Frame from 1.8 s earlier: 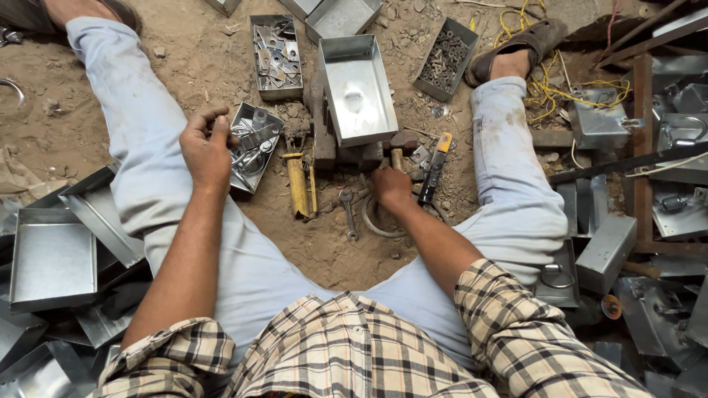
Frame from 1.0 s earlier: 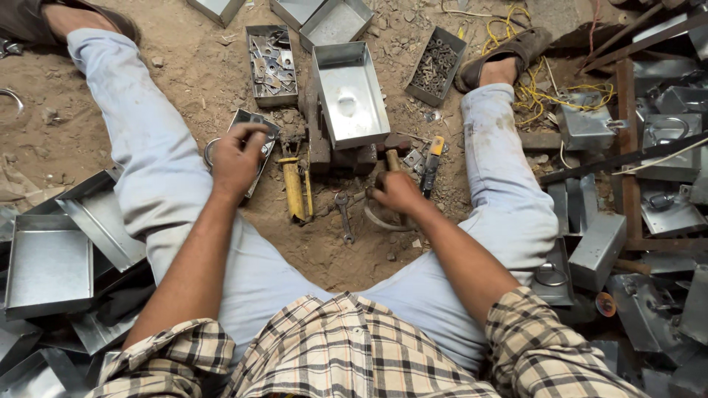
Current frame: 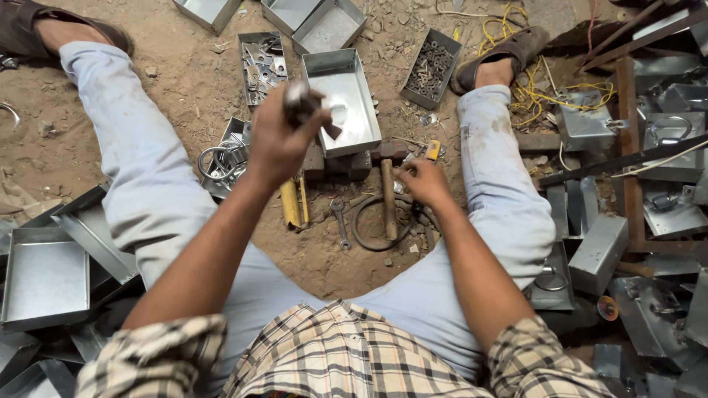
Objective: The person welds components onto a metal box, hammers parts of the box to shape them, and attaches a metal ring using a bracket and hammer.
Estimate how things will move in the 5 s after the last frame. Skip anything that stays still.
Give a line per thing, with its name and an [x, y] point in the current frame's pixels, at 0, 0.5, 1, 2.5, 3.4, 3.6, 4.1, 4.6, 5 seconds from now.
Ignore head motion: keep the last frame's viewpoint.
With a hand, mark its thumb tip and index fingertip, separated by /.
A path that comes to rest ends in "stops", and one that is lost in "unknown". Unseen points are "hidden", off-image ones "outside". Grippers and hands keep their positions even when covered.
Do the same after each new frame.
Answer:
wooden-handled hammer: [387, 182] [382, 182] [384, 172] [341, 83] [356, 54] [361, 90] [407, 167] [403, 175] [406, 176]
steel chisel: [308, 108] [329, 74] [326, 68] [331, 81] [332, 79] [337, 82] [202, 53] [168, 122] [173, 124]
left hand: [326, 115]/[320, 107] [343, 93]/[336, 78] [344, 86]/[340, 74] [353, 93]/[346, 74] [354, 94]/[347, 75] [355, 95]/[351, 80] [215, 47]/[215, 49] [182, 101]/[169, 101] [231, 113]/[197, 74]
right hand: [397, 172]/[402, 173] [373, 214]/[392, 173] [381, 185]/[387, 181] [378, 91]/[371, 117] [392, 80]/[381, 112] [391, 102]/[382, 123] [402, 188]/[400, 191] [400, 179]/[405, 188] [401, 181]/[406, 194]

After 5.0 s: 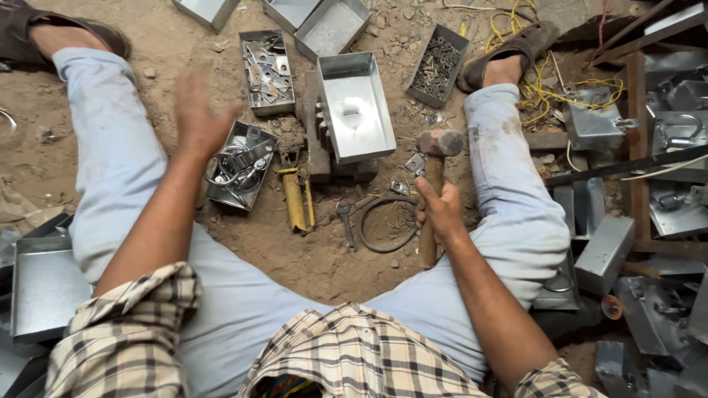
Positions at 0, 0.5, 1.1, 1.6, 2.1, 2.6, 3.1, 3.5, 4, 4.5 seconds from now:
open galvanized metal box: [355, 107] [371, 108] [339, 104] [328, 97] [313, 97] [312, 97] [315, 95] [320, 96] [319, 97] [342, 36]
wooden-handled hammer: [434, 180] [440, 181] [434, 178] [423, 148] [404, 142] [408, 127] [415, 124] [414, 121] [428, 155] [426, 145]
left hand: [245, 110]/[210, 70] [345, 128]/[345, 127] [364, 89]/[363, 90] [363, 78]/[346, 89] [363, 82]/[348, 90] [365, 86]/[347, 95] [365, 86]/[350, 92] [364, 85]/[344, 95] [371, 102]/[353, 96] [356, 92]/[357, 76]
right hand: [420, 180]/[425, 194] [425, 180]/[424, 185] [432, 176]/[422, 189] [429, 143]/[407, 165] [403, 130]/[395, 154] [408, 115]/[398, 143] [415, 113]/[403, 142] [419, 105]/[406, 131] [418, 150]/[413, 169] [403, 151]/[408, 153]

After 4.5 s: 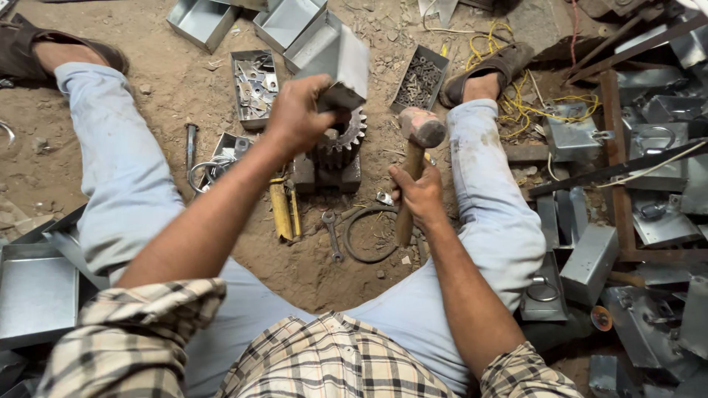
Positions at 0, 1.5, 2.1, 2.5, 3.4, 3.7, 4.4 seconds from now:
open galvanized metal box: [332, 66] [333, 83] [333, 78] [330, 72] stops
wooden-handled hammer: [415, 163] [404, 109] [396, 124] [393, 122] [393, 120] [397, 114] [399, 117]
left hand: [347, 113]/[347, 98] [362, 105]/[358, 99] [360, 106]/[354, 103] [359, 104]/[354, 104] stops
right hand: [393, 168]/[398, 170] [397, 95]/[392, 134] [388, 103]/[384, 138] [385, 102]/[381, 139] [385, 101]/[381, 139] [390, 91]/[384, 131] [394, 91]/[387, 130]

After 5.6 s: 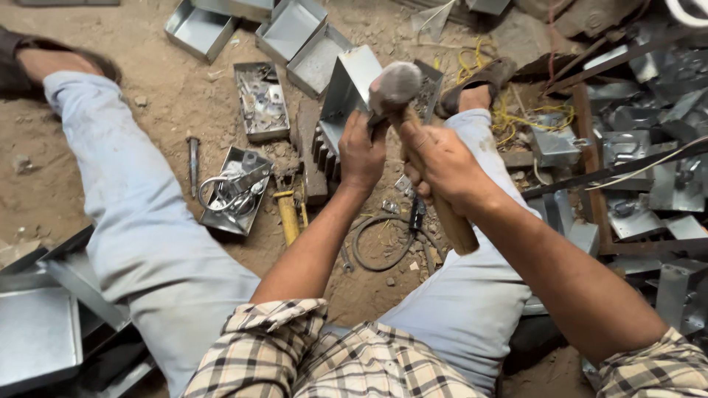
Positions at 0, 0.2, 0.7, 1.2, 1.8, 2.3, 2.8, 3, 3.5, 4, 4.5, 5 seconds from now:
open galvanized metal box: [352, 94] [352, 91] [358, 89] [366, 82] [356, 126] [363, 122] [361, 128] [364, 128] [362, 124] [365, 123] [366, 128] [356, 127]
wooden-handled hammer: [417, 142] [416, 143] [433, 145] [434, 203] [440, 204] [440, 200] [438, 153] [434, 150] [435, 142] [444, 139] [428, 201] [432, 193]
left hand: [385, 122]/[378, 115] [384, 118]/[378, 111] [389, 117]/[381, 110] [376, 87]/[371, 90] [375, 78]/[367, 89] [382, 60]/[364, 89] [380, 62]/[369, 76] [383, 62]/[368, 75] [380, 63]/[363, 81] [380, 60]/[363, 78] [389, 63]/[368, 80] [377, 70]/[360, 78]
right hand: [411, 123]/[408, 154] [406, 129]/[404, 159] [430, 132]/[421, 160] [432, 188]/[426, 208] [434, 189]/[427, 208] [443, 182]/[427, 203] [445, 139]/[424, 170] [442, 133]/[423, 165] [446, 124]/[421, 155] [448, 126]/[425, 155] [427, 182]/[414, 202] [439, 177]/[421, 197]

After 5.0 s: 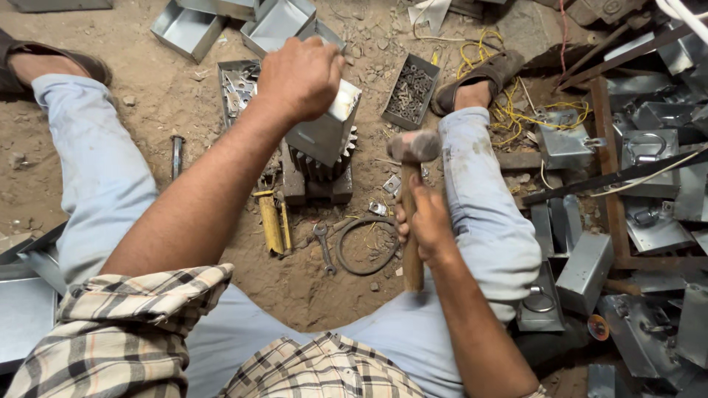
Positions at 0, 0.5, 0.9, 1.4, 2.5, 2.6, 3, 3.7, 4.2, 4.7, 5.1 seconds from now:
open galvanized metal box: [325, 122] [329, 119] [332, 115] [322, 112] [334, 101] [336, 101] [333, 100] [331, 100] [328, 96] [333, 96] [336, 101]
wooden-handled hammer: [412, 193] [397, 119] [402, 121] [398, 202] [395, 174] [394, 175] [396, 174] [391, 176] [384, 178] [374, 188] [400, 219]
left hand: [344, 58]/[330, 68] [333, 53]/[328, 62] [339, 54]/[333, 63] [314, 137]/[321, 112] [356, 156]/[349, 152] stops
right hand: [418, 176]/[401, 197] [403, 96]/[383, 134] [411, 106]/[390, 139] [403, 180]/[388, 204] [391, 157]/[381, 186] [396, 155]/[385, 183] [396, 156]/[385, 185] [388, 161]/[381, 187] [378, 165]/[375, 190] [365, 174]/[368, 198] [398, 201]/[388, 223]

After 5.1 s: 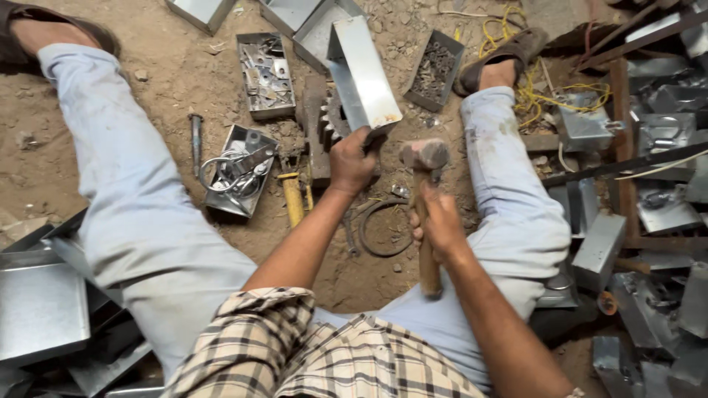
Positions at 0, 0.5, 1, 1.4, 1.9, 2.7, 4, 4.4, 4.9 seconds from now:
open galvanized metal box: [363, 77] [360, 74] [359, 71] [366, 72] [347, 101] [345, 104] [341, 102] [339, 88] [341, 102]
wooden-handled hammer: [426, 201] [425, 161] [432, 157] [437, 197] [435, 189] [428, 151] [433, 154] [438, 173] [437, 173]
left hand: [380, 137]/[375, 131] [379, 135]/[371, 128] [379, 133]/[372, 127] [373, 89]/[355, 74] [371, 70]/[366, 75] [382, 78]/[357, 96] [377, 80]/[355, 97] [376, 105]/[348, 105] [368, 87]/[367, 62]
right hand: [426, 183]/[413, 204] [423, 147]/[411, 169] [432, 143]/[422, 169] [443, 173]/[426, 196] [442, 166]/[425, 192] [431, 137]/[414, 164] [439, 139]/[421, 159] [447, 150]/[428, 175] [447, 150]/[425, 175]

